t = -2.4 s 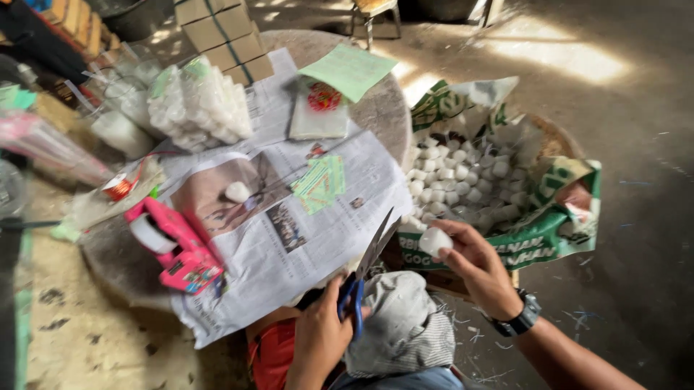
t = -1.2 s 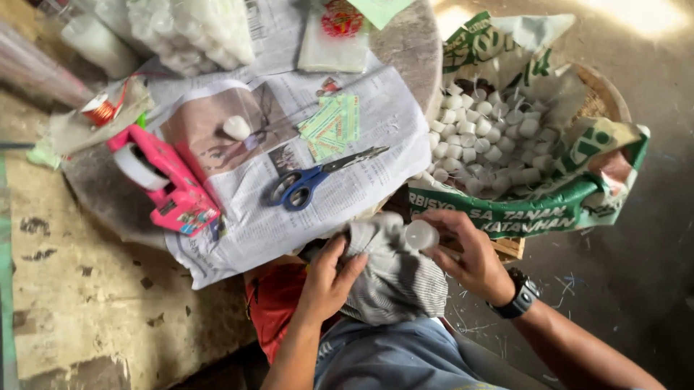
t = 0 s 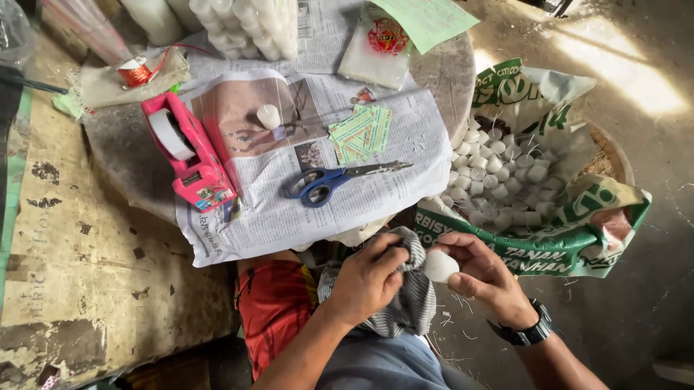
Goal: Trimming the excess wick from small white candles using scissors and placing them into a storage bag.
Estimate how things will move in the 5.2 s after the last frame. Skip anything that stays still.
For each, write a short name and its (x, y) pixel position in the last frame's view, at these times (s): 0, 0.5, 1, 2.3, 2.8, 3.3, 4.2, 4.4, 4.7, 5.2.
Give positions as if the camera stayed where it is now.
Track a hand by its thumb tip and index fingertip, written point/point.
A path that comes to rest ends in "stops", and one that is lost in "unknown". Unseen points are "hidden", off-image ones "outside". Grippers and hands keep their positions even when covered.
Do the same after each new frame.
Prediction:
grey striped cloth: (393, 287) (392, 288) (391, 281) (388, 277) (379, 283) (385, 283) (387, 285) (389, 290) (387, 292) (375, 293)
small white candle: (439, 265) (438, 254) (435, 259) (436, 251) (424, 255) (455, 244) (457, 243) (461, 250) (461, 260) (445, 273)
left hand: (401, 271)/(404, 259) (397, 276)/(401, 265) (409, 262)/(411, 246) (410, 285)/(420, 272) (400, 264)/(406, 235) (413, 305)/(420, 289) (390, 310)/(384, 298) (394, 311)/(387, 305) (394, 308)/(388, 303) (374, 310)/(365, 308)
right hand: (450, 277)/(441, 241) (442, 272)/(442, 237) (447, 264)/(441, 248) (451, 254)/(431, 244) (427, 274)/(431, 244) (452, 256)/(439, 232) (454, 262)/(447, 228) (458, 268)/(449, 239) (454, 276)/(453, 251) (437, 280)/(431, 264)

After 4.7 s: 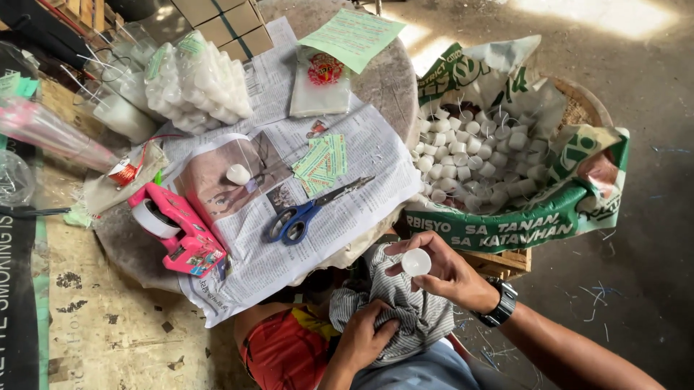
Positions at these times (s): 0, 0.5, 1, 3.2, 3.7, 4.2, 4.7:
blue-handled scissors: (314, 205) (314, 205) (314, 205) (314, 205) (314, 205) (324, 198) (409, 271)
grey striped cloth: (396, 303) (388, 307) (385, 306) (392, 283) stops
small white candle: (415, 262) (404, 277) (407, 283) (254, 161) stops
small white candle: hidden hidden hidden hidden hidden (477, 162) (501, 239)
left hand: (396, 320)/(390, 316) (381, 326)/(374, 326) (382, 322)/(378, 314) unknown
right hand: (414, 279)/(411, 254) (400, 286)/(396, 272) (401, 269)/(390, 279) (492, 119)/(495, 115) (464, 154)/(466, 147) (489, 160)/(477, 151) (519, 246)/(501, 221)

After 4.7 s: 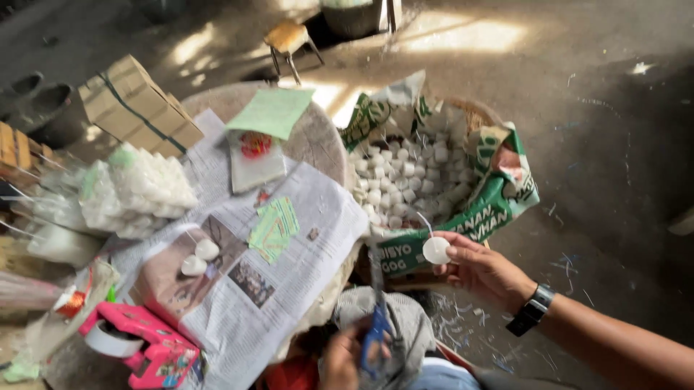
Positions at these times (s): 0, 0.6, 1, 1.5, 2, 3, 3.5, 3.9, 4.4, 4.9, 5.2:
blue-handled scissors: (378, 307) (392, 321) (393, 307) (398, 306) (391, 312) (401, 310) (393, 315) (390, 312) (389, 315) (394, 316) (396, 314)
small white candle: (436, 250) (420, 261) (414, 276) (415, 273) (412, 268) (416, 256) (408, 257) (406, 261) (401, 262) (407, 259) (409, 259)
left hand: (369, 330)/(380, 322) (418, 362)/(395, 328) (418, 351)/(387, 306) (414, 334)/(397, 312) (389, 349)/(371, 301) (402, 343)/(388, 316) (400, 344)/(384, 310) (397, 343)/(383, 315) (394, 346)/(381, 316) (400, 346)/(385, 313) (401, 347)/(388, 318)
right hand: (450, 251)/(432, 234) (430, 257)/(410, 255) (420, 274)/(404, 271) (424, 269)/(408, 273) (420, 276)/(408, 258) (418, 271)/(422, 256) (420, 270)/(405, 240) (417, 269)/(407, 253) (412, 274)/(397, 248) (415, 272)/(405, 247) (413, 276)/(410, 252)

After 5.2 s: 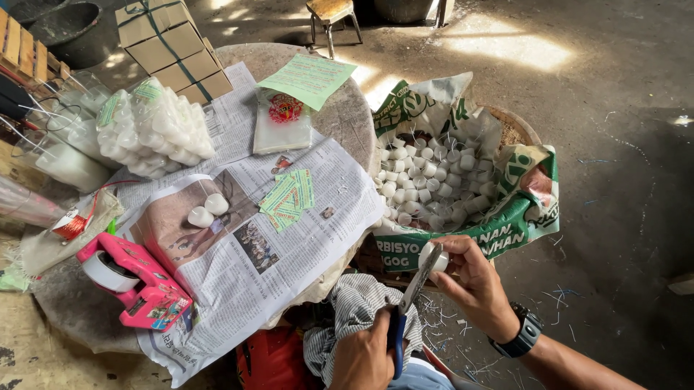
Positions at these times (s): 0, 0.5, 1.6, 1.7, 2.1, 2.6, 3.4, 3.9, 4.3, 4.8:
blue-handled scissors: (402, 308) (401, 310) (404, 309) (400, 308) (308, 225) (313, 237) (306, 214) stops
grey striped cloth: (358, 314) (358, 314) (358, 314) (358, 314) (358, 314) (358, 314) (358, 314) (366, 332) (361, 338) (362, 329)
small white candle: (434, 258) (438, 260) (440, 269) (441, 270) (439, 250) (422, 266) (420, 268) (409, 277) stops
left hand: (399, 340)/(391, 310) (404, 341)/(394, 310) (407, 338)/(398, 310) (404, 330)/(390, 306) (299, 263)/(289, 235) (300, 256)/(287, 240) (305, 243)/(295, 238) (347, 300)/(346, 304) (375, 296)/(372, 293) (383, 277)/(381, 273)
right hand: (435, 275)/(436, 252) (436, 276)/(445, 257) (437, 276)/(440, 272) (438, 276)/(442, 271) (443, 266)/(443, 241) (432, 272)/(424, 252) (434, 270)/(423, 255) (421, 282)/(408, 264) (426, 280)/(413, 261) (426, 280)/(410, 267)

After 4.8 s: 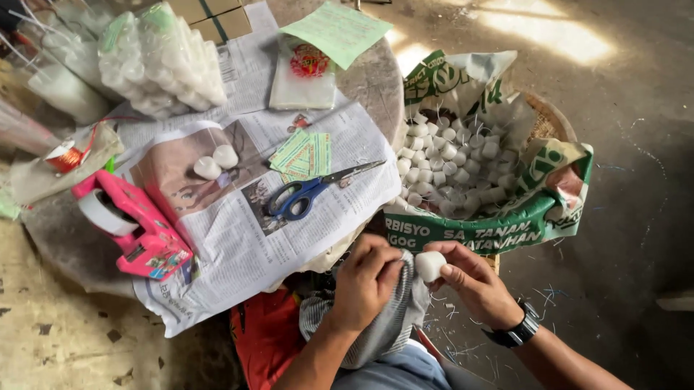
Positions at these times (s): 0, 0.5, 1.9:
grey striped cloth: (382, 314) (360, 323) (348, 317)
small white candle: (429, 265) hidden (387, 284)
left hand: (402, 260)/(399, 255) (412, 272)/(405, 272) (373, 254)/(388, 253)
right hand: (445, 269)/(427, 252) (421, 293)/(417, 240) (389, 302)/(390, 255)

